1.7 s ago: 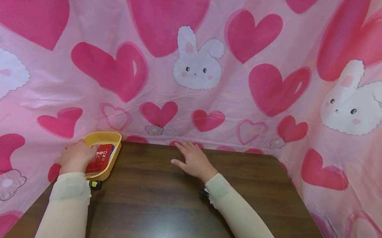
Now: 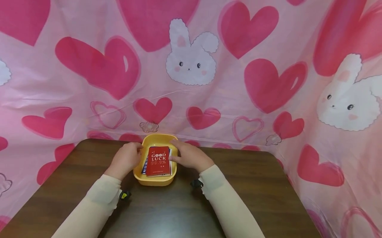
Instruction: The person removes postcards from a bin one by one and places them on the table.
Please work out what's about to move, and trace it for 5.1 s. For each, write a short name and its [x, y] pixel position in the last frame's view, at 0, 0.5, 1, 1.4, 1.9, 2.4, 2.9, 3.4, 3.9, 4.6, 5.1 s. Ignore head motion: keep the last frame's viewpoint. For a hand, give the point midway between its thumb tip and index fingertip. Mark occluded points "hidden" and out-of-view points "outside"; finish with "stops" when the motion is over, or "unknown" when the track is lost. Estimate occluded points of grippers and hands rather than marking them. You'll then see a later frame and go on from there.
yellow plastic bin: [156, 159] [166, 162] [170, 163] stops
red GOOD LUCK postcard: [158, 161] [167, 162] [171, 164] [171, 164] [172, 165] [170, 165] [169, 163] [178, 152] [201, 150] [200, 164] [199, 165]
left hand: [141, 153] [152, 156] [157, 157] [157, 152] [155, 152] stops
right hand: [168, 152] [179, 153] [182, 154] [176, 150] [171, 155] [167, 159] [173, 155] [182, 141] [207, 140] [205, 155] [205, 158]

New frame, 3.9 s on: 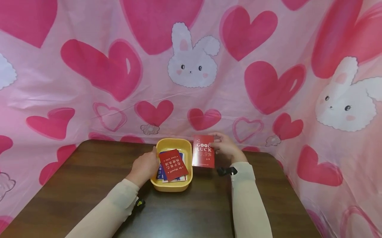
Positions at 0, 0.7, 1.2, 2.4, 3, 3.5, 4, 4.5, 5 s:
red GOOD LUCK postcard: [204, 151] [202, 164] [202, 166] [198, 163] stops
red Be Myself postcard: [174, 165] [174, 165] [174, 165] [174, 165] [171, 165] [172, 167] [171, 162] [181, 152] [202, 148]
right hand: [208, 141] [206, 156] [206, 159] [176, 147] [168, 158] [172, 158] [169, 150] [182, 139] [204, 136]

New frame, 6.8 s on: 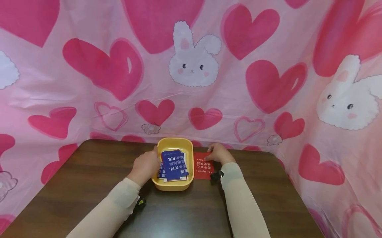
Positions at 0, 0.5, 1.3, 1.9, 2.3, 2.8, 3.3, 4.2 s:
blue postcard with large white characters: [175, 165] [175, 165] [175, 165] [174, 166] [172, 167] [173, 165] [174, 161] [200, 147]
right hand: [207, 158] [207, 153] [180, 143] [166, 154] [171, 160] [172, 157] [171, 149] [203, 136]

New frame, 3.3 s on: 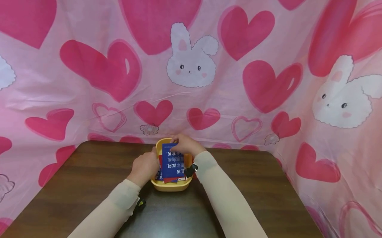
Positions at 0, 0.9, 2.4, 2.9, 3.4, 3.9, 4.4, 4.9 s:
blue postcard with large white characters: [173, 161] [198, 147] [203, 166] stops
red MONEY postcard: [171, 178] [171, 178] [171, 178] [171, 178] [171, 178] [171, 178] [170, 167] [171, 167]
right hand: [169, 149] [201, 136] [202, 157] [204, 157] [201, 151] [185, 146] [170, 155] [170, 162]

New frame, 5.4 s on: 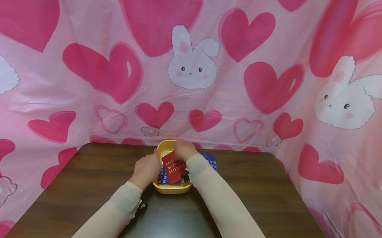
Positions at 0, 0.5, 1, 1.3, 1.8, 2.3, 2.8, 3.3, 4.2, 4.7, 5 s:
red MONEY postcard: [175, 167] [177, 156] [191, 148] [199, 148] [208, 153] [210, 158] [210, 160] [209, 165] stops
right hand: [173, 159] [175, 146] [192, 136] [200, 138] [208, 144] [210, 148] [211, 152] [210, 157] [208, 156] [200, 144] [182, 146]

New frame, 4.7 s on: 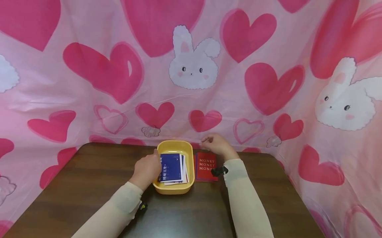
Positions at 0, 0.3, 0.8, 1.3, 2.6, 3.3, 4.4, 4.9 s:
blue postcard with text along one edge: [171, 167] [171, 167] [171, 168] [171, 168] [194, 152] [213, 159] [208, 166] [208, 166]
right hand: [200, 145] [182, 146] [168, 157] [170, 163] [195, 142] [215, 151] [211, 159] [210, 158]

